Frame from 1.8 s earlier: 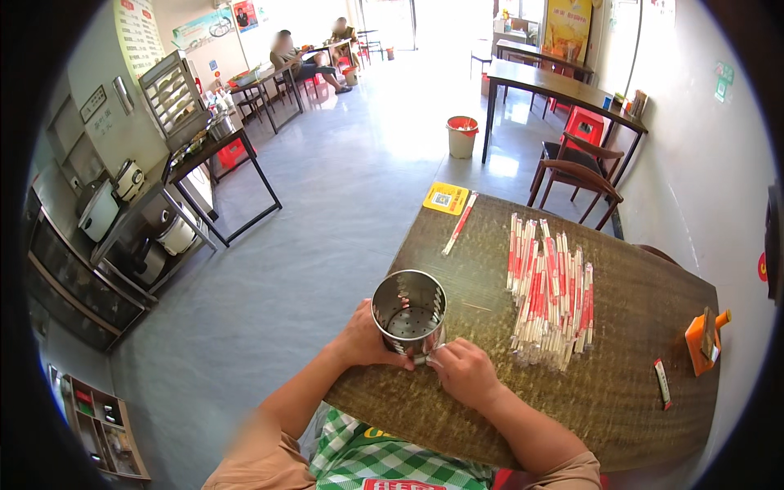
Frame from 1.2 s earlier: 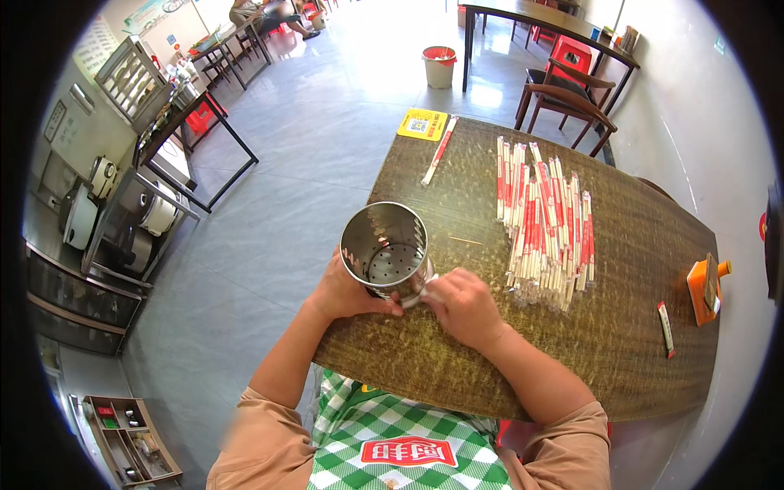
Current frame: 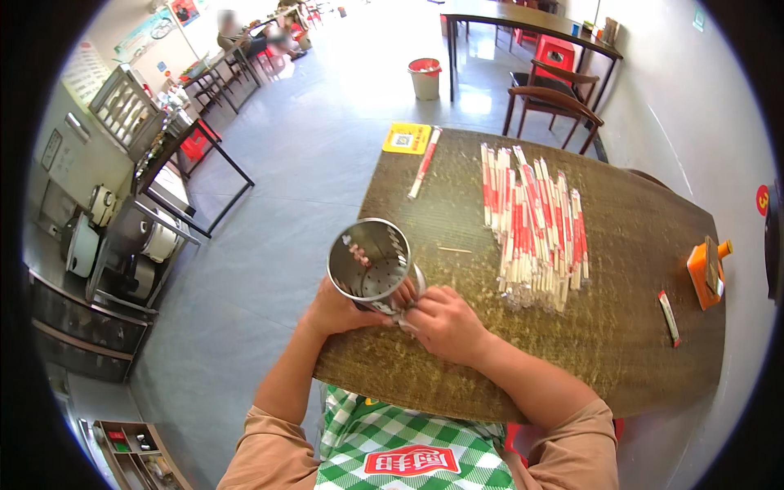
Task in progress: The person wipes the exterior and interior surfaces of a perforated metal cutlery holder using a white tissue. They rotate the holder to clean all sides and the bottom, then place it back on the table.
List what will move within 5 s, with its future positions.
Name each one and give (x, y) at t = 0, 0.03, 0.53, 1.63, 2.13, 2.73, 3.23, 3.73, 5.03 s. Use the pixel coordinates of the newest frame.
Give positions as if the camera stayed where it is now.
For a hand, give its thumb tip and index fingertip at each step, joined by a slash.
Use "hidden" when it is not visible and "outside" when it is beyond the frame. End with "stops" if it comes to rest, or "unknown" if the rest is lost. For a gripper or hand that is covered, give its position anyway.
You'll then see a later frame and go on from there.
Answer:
perforated metal cutlery holder: (374, 267) (375, 268) (384, 266) (386, 265) (388, 268) (393, 260) (398, 258) (392, 269) (385, 267)
white tissue: (401, 318) (405, 322) (427, 307) (414, 315) (430, 304) (422, 310) (435, 302) (431, 299) (432, 295)
left hand: (383, 324)/(371, 261) (383, 325)/(369, 261) (392, 322)/(381, 264) (396, 326)/(382, 259) (398, 328)/(387, 260) (395, 317)/(383, 251) (397, 315)/(374, 251) (398, 325)/(382, 253) (396, 325)/(384, 258)
right hand: (413, 320)/(418, 315) (408, 327)/(415, 323) (423, 302)/(426, 292) (417, 315)/(422, 309) (428, 301)/(431, 293) (422, 311)/(423, 303) (431, 297)/(436, 285) stops

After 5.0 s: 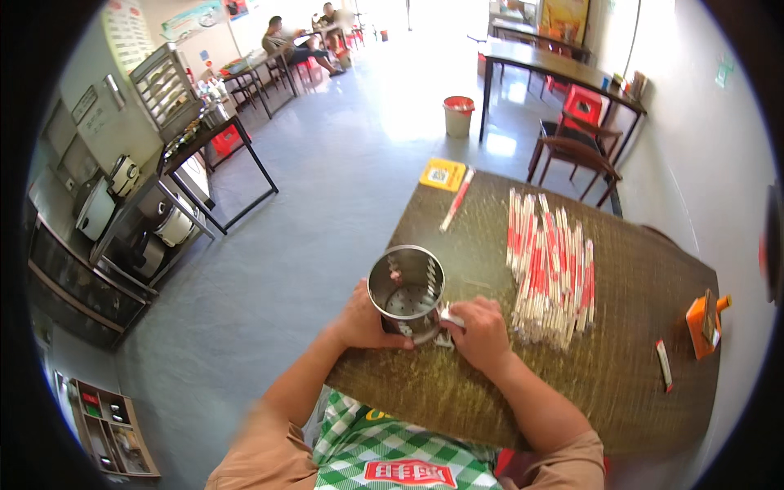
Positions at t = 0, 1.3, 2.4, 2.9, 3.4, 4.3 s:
right hand: (443, 325)/(452, 315) (441, 327)/(447, 318) (447, 331)/(438, 323) stops

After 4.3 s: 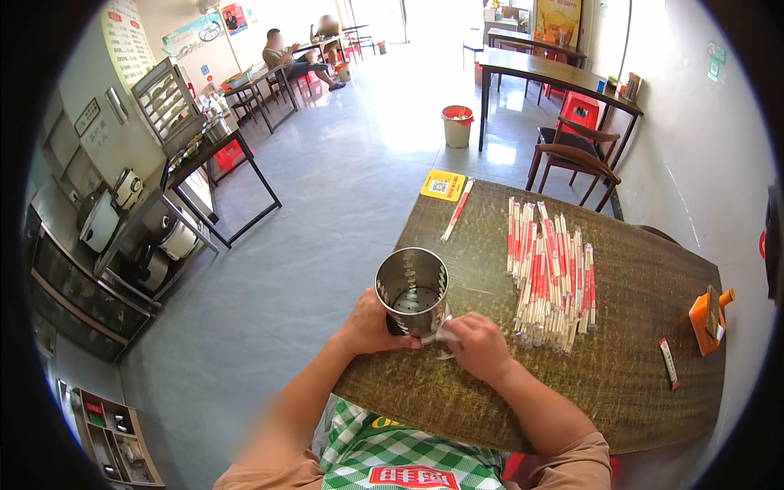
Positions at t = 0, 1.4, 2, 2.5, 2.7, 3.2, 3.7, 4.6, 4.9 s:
left hand: (420, 348)/(413, 292) (417, 350)/(415, 300) (414, 350)/(414, 293) (418, 355)/(416, 293) (415, 353)/(413, 291) (418, 350)/(409, 333) stops

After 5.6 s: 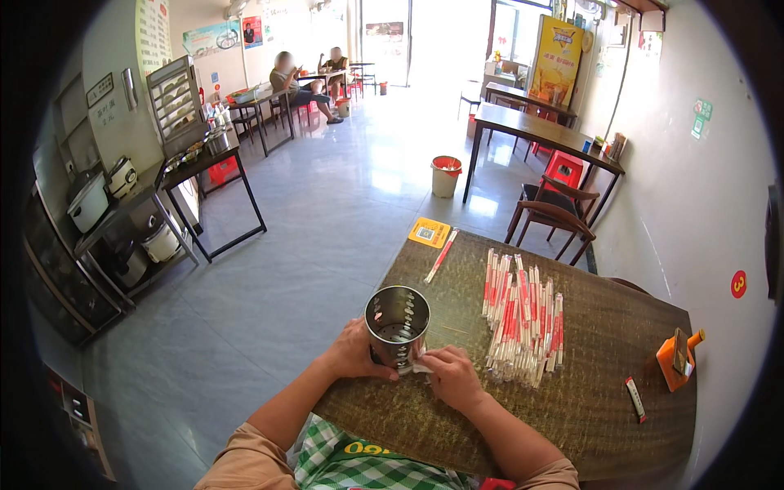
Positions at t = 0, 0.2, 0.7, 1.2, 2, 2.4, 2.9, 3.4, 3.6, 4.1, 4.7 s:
white tissue: (419, 364) (408, 380) (418, 371) (421, 368) (413, 376) (413, 375) (422, 363) (410, 378) (419, 368) (413, 377) (416, 374)
right hand: (430, 372)/(418, 362) (423, 383)/(407, 374) (429, 377)/(413, 365) stops

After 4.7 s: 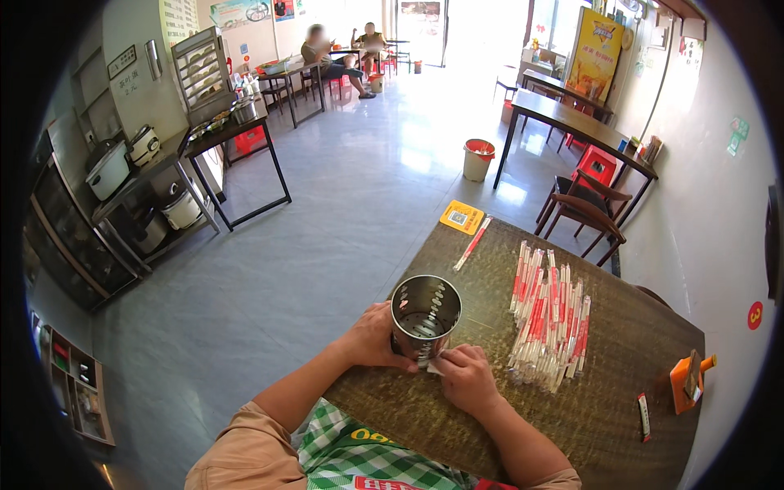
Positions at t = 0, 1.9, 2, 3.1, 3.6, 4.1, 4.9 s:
perforated metal cutlery holder: (424, 318) (425, 321) (424, 321) (436, 315) (431, 313) (438, 310) (426, 306)
white tissue: (435, 365) (455, 345) (454, 345) hidden hidden hidden (496, 308)
right hand: (447, 371)/(434, 359) (459, 353)/(457, 352) (458, 353)/(456, 353) unknown

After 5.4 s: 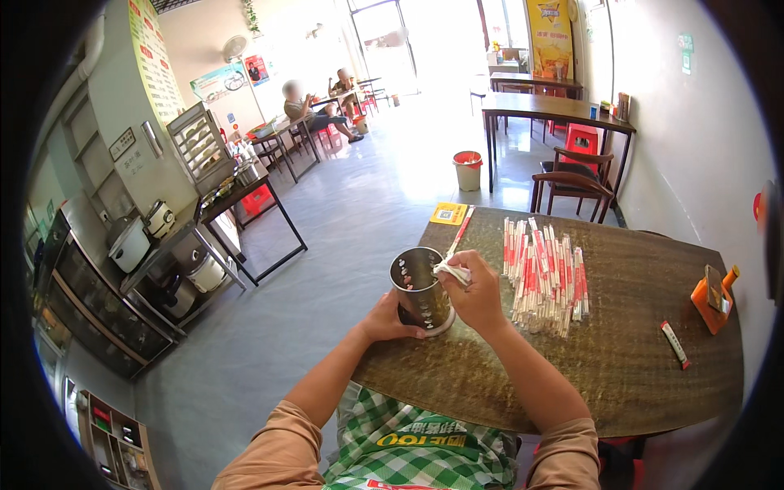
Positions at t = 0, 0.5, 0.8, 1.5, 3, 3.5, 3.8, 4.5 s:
perforated metal cutlery holder: (423, 290) (431, 284) (442, 286) (456, 303) (453, 308) (457, 311) stops
white tissue: (452, 271) (595, 212) (739, 255) (477, 271) (463, 284) (462, 293) (474, 272) (448, 303)
left hand: (423, 336)/(419, 295) (413, 275)/(433, 263) (417, 268)/(446, 273) (439, 276)/(461, 287) (446, 290)/(463, 288) (451, 290)/(470, 292) stops
right hand: (441, 272)/(453, 264) (589, 237)/(599, 220) (733, 274)/(741, 253) (467, 278)/(467, 262) (470, 292)/(461, 285) (470, 299)/(462, 296) (477, 287)/(472, 278) (461, 307)/(450, 304)

